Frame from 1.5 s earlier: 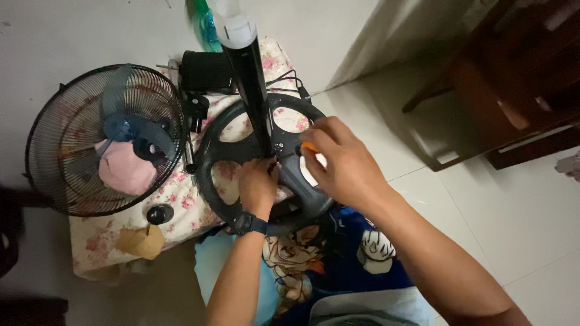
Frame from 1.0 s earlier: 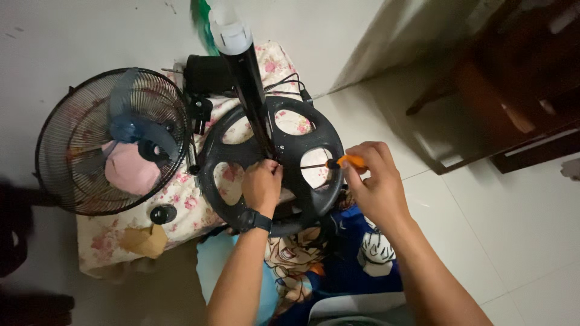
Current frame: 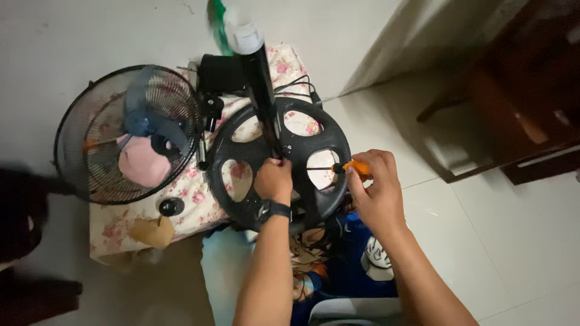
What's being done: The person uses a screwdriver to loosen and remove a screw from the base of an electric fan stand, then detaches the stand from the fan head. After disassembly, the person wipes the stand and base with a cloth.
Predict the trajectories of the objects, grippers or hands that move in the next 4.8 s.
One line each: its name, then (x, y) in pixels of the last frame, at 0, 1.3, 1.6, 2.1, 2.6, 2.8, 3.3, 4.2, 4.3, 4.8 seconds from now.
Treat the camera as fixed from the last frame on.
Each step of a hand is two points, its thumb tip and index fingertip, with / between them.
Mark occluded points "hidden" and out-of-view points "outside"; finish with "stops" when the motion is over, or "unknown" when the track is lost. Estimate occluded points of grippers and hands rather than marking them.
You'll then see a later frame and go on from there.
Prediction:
orange-handled screwdriver: (344, 168) (342, 174) (344, 175) (345, 177) (344, 175) (337, 172) (363, 182) (422, 187) (407, 192) (381, 216)
black fan stand with round base: (278, 158) (276, 158) (274, 161) (274, 161) (274, 161) (274, 161) (279, 158) (261, 142) (266, 142) (283, 151)
small silver screw: (288, 148) (288, 148) (288, 148) (288, 148) (288, 148) (288, 148) (288, 148) (259, 128) (265, 126) (296, 138)
left hand: (286, 160)/(279, 165) (281, 160)/(276, 164) (239, 178)/(235, 175) (202, 189)/(199, 192) (209, 195)/(205, 185) (256, 179)/(246, 166) (289, 128)/(277, 124) (191, 96)/(179, 92) (200, 92)/(188, 89) (273, 103)/(263, 98)
right hand: (349, 169)/(355, 156) (345, 178)/(351, 165) (347, 178)/(354, 166) (349, 181)/(356, 168) (348, 178)/(354, 163) (339, 176)/(346, 159) (372, 188)/(377, 174) (454, 188)/(473, 179) (430, 180)/(439, 171) (373, 175)/(374, 169)

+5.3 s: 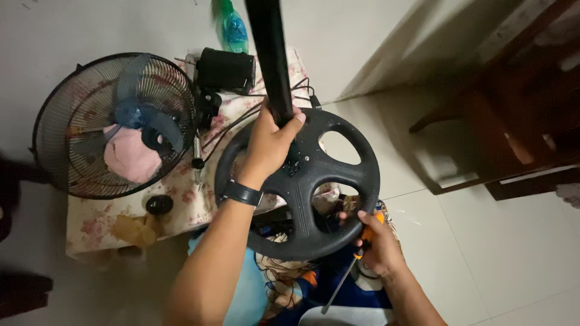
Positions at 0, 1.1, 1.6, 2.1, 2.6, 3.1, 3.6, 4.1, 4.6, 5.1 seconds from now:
orange-handled screwdriver: (362, 248) (352, 252) (345, 254) (346, 254) (344, 253) (339, 258) (333, 259) (332, 260) (328, 264) (322, 267)
black fan stand with round base: (294, 167) (287, 164) (285, 164) (285, 163) (286, 161) (284, 168) (282, 174) stops
small silver screw: (306, 158) (300, 154) (299, 154) (299, 155) (300, 152) (298, 159) (294, 170) (294, 172) (300, 172) (299, 171)
left hand: (303, 117)/(291, 103) (245, 215)/(255, 211) (278, 189)/(287, 189) (276, 190)/(284, 189) (267, 187)/(273, 183) (203, 211)/(195, 190) (198, 179)/(196, 176) (236, 176)/(221, 163) (292, 143)/(285, 139) (299, 142)/(289, 145)
right hand: (360, 213)/(352, 210) (355, 210)/(346, 208) (346, 215)/(336, 215) (347, 215)/(336, 215) (348, 216)/(341, 214) (342, 222)/(330, 221) (334, 226)/(322, 228) (334, 226)/(324, 229) (332, 231)/(323, 233) (323, 241)/(314, 244)

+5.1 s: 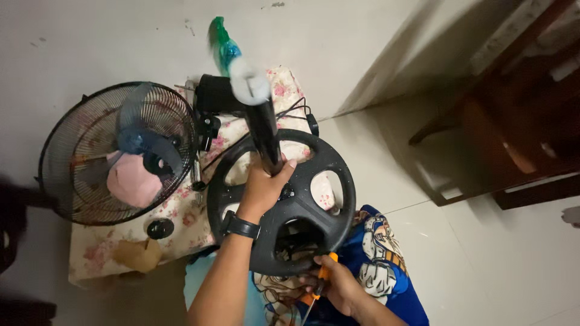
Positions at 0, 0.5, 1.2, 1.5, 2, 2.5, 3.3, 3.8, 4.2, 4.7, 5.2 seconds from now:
orange-handled screwdriver: (320, 284) (326, 288) (350, 189) (346, 187) (338, 182) (306, 171) (307, 159) (303, 162) (298, 156) (300, 159) (296, 162)
black fan stand with round base: (281, 194) (279, 192) (280, 189) (278, 189) (277, 188) (277, 187) (271, 179) stops
small silver screw: (292, 193) (283, 194) (280, 190) (280, 190) (280, 190) (280, 190) (280, 190) (280, 190) (280, 190) (269, 192) (268, 192)
left hand: (293, 163)/(283, 166) (302, 169)/(295, 162) (299, 166)/(292, 168) (297, 165)/(290, 166) (299, 163)/(293, 163) (298, 166)/(295, 158) (287, 153)/(288, 148) (289, 154)/(280, 147) (274, 189)/(273, 179) (277, 186)/(281, 178) (278, 186)/(282, 179)
right hand: (320, 258)/(312, 260) (329, 252)/(316, 263) (355, 183)/(356, 187) (352, 176)/(353, 183) (338, 171)/(344, 179) (292, 179)/(305, 168) (299, 172)/(304, 160) (293, 172)/(299, 160) (282, 164)/(298, 156) (292, 170)/(299, 153) (300, 174)/(297, 152)

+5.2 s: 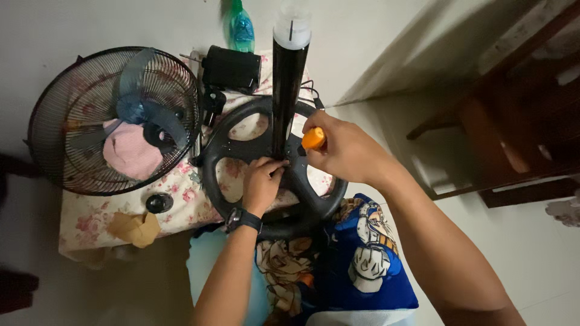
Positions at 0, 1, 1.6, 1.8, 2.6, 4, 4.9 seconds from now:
orange-handled screwdriver: (309, 142) (308, 141) (306, 135) (303, 135) (293, 145) (295, 141) (302, 132)
left hand: (281, 169)/(286, 162) (280, 170)/(288, 162) (281, 168)/(287, 162) (281, 169)/(287, 161) (280, 169)/(287, 160) (286, 165)/(287, 156) (290, 151)/(291, 152)
right hand: (313, 154)/(310, 132) (314, 156)/(306, 133) (311, 149)/(302, 125) (306, 148)/(299, 126) (296, 160)/(283, 139) (291, 157)/(292, 140) (288, 138)/(306, 134)

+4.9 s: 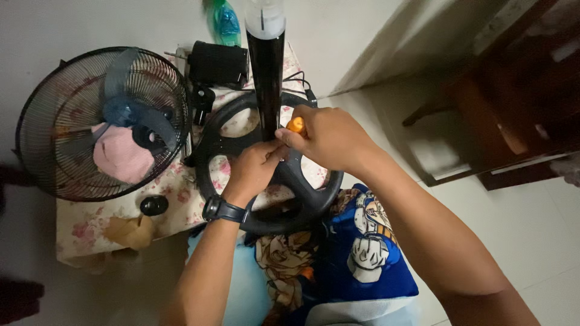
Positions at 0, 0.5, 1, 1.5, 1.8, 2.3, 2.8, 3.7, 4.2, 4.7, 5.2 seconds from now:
orange-handled screwdriver: (295, 127) (296, 127) (295, 127) (296, 131) (295, 129) (297, 130) (300, 129) (292, 132) (288, 133) (291, 133) (283, 134)
right hand: (280, 134)/(299, 129) (281, 135)/(301, 128) (278, 136)/(305, 130) (283, 138)/(303, 133) (282, 137)/(303, 131) (284, 139)/(302, 130) (293, 144)/(296, 130) (288, 143)/(288, 126) (272, 140)/(293, 132) (281, 142)/(295, 124) (271, 146)/(285, 122)

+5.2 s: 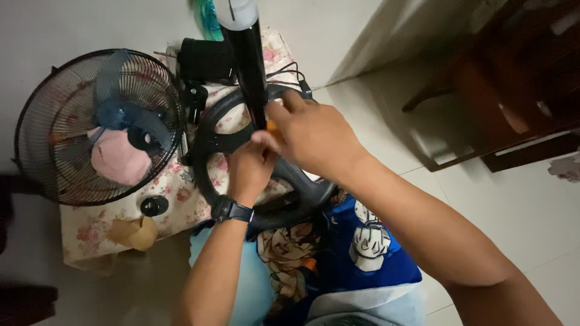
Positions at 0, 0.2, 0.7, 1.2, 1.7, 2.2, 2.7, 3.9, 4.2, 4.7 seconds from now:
orange-handled screwdriver: (272, 128) (270, 133) (274, 131) (270, 129) (276, 135) (273, 141) (276, 144) (281, 141) (285, 144) (314, 134)
left hand: (274, 147)/(273, 147) (273, 148)/(272, 140) (279, 147)/(273, 137) (278, 142)/(265, 133) (281, 144)/(271, 129) (287, 150)/(278, 131) (288, 154)/(281, 139) (282, 151)/(277, 137) (286, 151)/(279, 135) (278, 160)/(271, 148)
right hand: (260, 140)/(273, 116) (272, 140)/(272, 125) (263, 144)/(271, 118) (266, 143)/(277, 119) (274, 145)/(275, 127) (280, 146)/(269, 131) (282, 149)/(267, 130) (279, 155)/(277, 138) (279, 158)/(273, 133) (309, 138)/(311, 125)

